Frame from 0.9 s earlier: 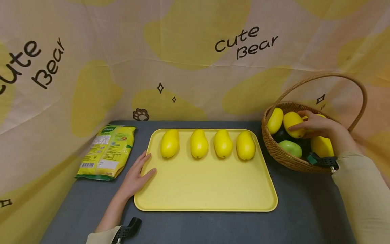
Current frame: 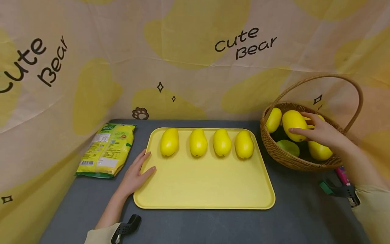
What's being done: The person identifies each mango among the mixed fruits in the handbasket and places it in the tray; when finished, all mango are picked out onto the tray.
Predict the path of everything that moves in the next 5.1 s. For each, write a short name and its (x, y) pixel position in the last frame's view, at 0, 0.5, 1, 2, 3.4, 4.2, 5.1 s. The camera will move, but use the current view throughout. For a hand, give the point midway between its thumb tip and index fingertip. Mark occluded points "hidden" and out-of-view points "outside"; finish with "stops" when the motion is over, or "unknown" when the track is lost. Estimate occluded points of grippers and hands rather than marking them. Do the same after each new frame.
large yellow mango: (294, 125) (278, 136) (229, 160) (171, 182) (161, 189) stops
right hand: (295, 120) (277, 137) (228, 159) (164, 180) (153, 185) (160, 178) (211, 165)

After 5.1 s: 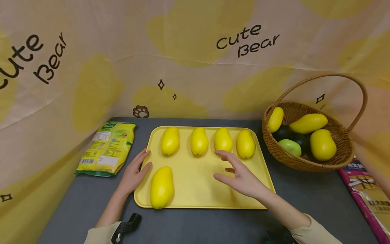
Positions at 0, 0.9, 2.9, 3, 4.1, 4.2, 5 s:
large yellow mango: (275, 119) (275, 119) (274, 119) (277, 118) (300, 121) (298, 124) (244, 155)
right hand: (212, 164) (265, 129) (274, 114) (275, 112) (303, 114) (302, 117) (242, 149)

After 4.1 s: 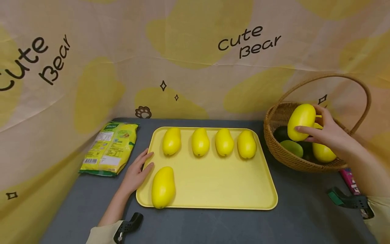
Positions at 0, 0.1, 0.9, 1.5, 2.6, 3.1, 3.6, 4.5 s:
large yellow mango: (301, 122) (299, 125) (245, 156) (218, 173) (199, 187) stops
right hand: (305, 115) (303, 118) (243, 150) (213, 167) (192, 181) (193, 181) (190, 184) (191, 186)

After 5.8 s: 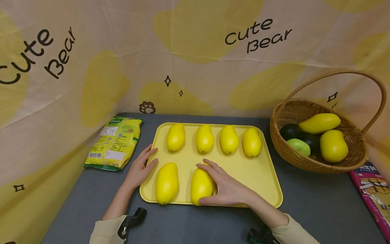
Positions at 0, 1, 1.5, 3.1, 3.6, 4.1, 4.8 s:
large yellow mango: (321, 123) (321, 123) (321, 123) hidden hidden (318, 121) (313, 114)
right hand: (195, 182) (238, 158) (293, 123) unknown

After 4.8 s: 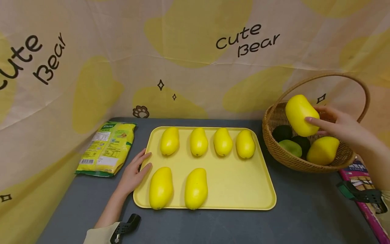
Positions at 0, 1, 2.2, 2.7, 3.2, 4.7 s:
large yellow mango: (302, 115) (251, 163) (231, 185) stops
right hand: (308, 113) (255, 161) (228, 176) (228, 178) (228, 178) (262, 154)

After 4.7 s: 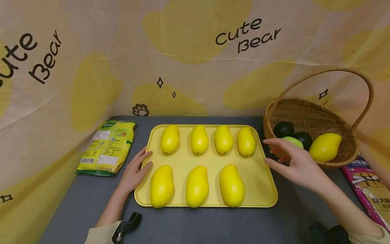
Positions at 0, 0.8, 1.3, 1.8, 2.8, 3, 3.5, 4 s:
large yellow mango: (325, 147) (325, 147) (324, 146) (323, 145) (304, 132) (298, 128) (271, 155) (259, 176)
right hand: (263, 151) (314, 126) unknown

